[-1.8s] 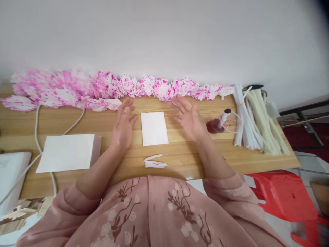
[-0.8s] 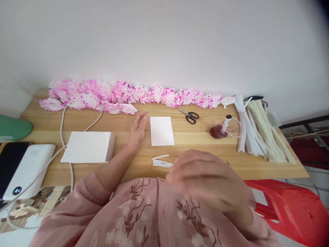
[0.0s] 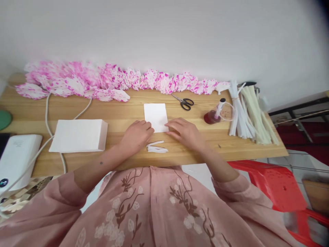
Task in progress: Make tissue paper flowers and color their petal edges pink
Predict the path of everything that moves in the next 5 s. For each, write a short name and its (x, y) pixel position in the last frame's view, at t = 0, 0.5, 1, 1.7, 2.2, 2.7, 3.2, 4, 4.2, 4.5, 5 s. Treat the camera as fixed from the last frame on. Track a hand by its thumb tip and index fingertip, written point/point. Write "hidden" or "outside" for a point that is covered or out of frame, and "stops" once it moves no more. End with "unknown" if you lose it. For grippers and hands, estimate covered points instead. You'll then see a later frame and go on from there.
left hand: (151, 134)/(150, 136) (134, 96)/(136, 92) (133, 100)/(137, 96) (152, 132)/(152, 135) (149, 133)/(147, 135) (151, 131)/(149, 131) (150, 129)/(148, 132) (149, 129)/(147, 133) stops
right hand: (168, 131)/(165, 127) (187, 95)/(174, 90) (192, 101)/(175, 98) (171, 131)/(169, 128) (168, 130)/(169, 132) (166, 129)/(168, 130) (161, 131)/(162, 131) (164, 128)/(163, 131) (164, 128)/(165, 130) stops

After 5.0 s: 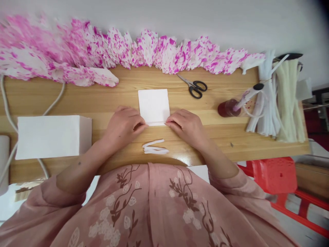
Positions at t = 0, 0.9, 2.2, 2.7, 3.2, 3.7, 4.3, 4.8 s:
white tissue paper sheet: (154, 107) (154, 107) (155, 107) (154, 110) (153, 125) stops
left hand: (146, 123)/(141, 128) (144, 122)/(138, 127) (151, 126)/(149, 127) (147, 124)/(146, 128) (143, 105)/(139, 112) (144, 105)/(141, 110) (142, 106)/(141, 113) (141, 109)/(140, 114)
right hand: (167, 121)/(167, 124) (167, 121)/(168, 123) (166, 124)/(162, 123) (166, 124)/(164, 124) (167, 107)/(167, 111) (160, 106)/(160, 108) (164, 107)/(163, 111) (165, 109)/(163, 113)

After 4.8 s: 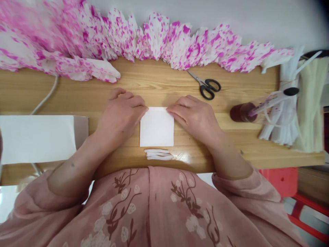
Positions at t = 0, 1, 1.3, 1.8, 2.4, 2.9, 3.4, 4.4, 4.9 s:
left hand: (145, 110)/(144, 115) (143, 105)/(145, 111) (145, 106)/(148, 109) (144, 106)/(148, 109) (147, 107)/(151, 110) (152, 110)/(148, 112) (149, 108)/(151, 106) (153, 110)/(151, 114) (149, 107)/(144, 110)
right hand: (171, 111)/(169, 114) (171, 108)/(168, 108) (174, 106)/(171, 107) (179, 106)/(173, 109) (172, 108)/(170, 104) (171, 108)/(169, 109) (171, 110)/(169, 112) (164, 114)/(163, 114) (164, 109)/(166, 109)

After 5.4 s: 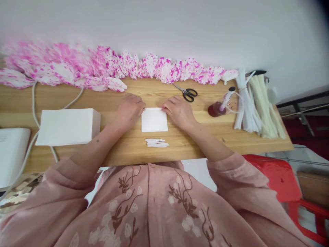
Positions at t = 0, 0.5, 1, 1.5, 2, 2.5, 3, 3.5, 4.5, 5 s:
left hand: (145, 107)/(143, 111) (144, 107)/(141, 114) (142, 108)/(140, 114) (144, 110)/(141, 114) (144, 109)/(142, 115) (144, 108)/(144, 113) (144, 111)/(149, 115) (150, 114)/(148, 116) stops
right hand: (163, 108)/(163, 110) (163, 109)/(165, 112) (163, 110)/(164, 113) (162, 110)/(166, 113) (163, 110)/(164, 113) (166, 109)/(164, 111) (168, 109)/(163, 113) (167, 110)/(163, 114) (163, 110)/(162, 113) (159, 115)/(159, 112)

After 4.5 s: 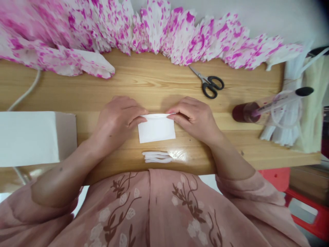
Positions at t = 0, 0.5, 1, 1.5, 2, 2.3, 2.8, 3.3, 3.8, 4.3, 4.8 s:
left hand: (147, 118)/(149, 117) (149, 117)/(147, 118) (149, 117)/(149, 118) (149, 116)/(147, 117) (146, 114)/(146, 114) (146, 112)/(145, 114) (145, 112)/(142, 113) (141, 110)/(142, 109) (143, 115)/(139, 119) stops
right hand: (169, 114)/(167, 115) (163, 121)/(163, 113) (162, 121)/(163, 116) (163, 123)/(164, 117) (165, 120)/(163, 110) (165, 119)/(166, 113) (164, 117)/(166, 113) (165, 116)/(165, 114) (169, 116)/(168, 117) stops

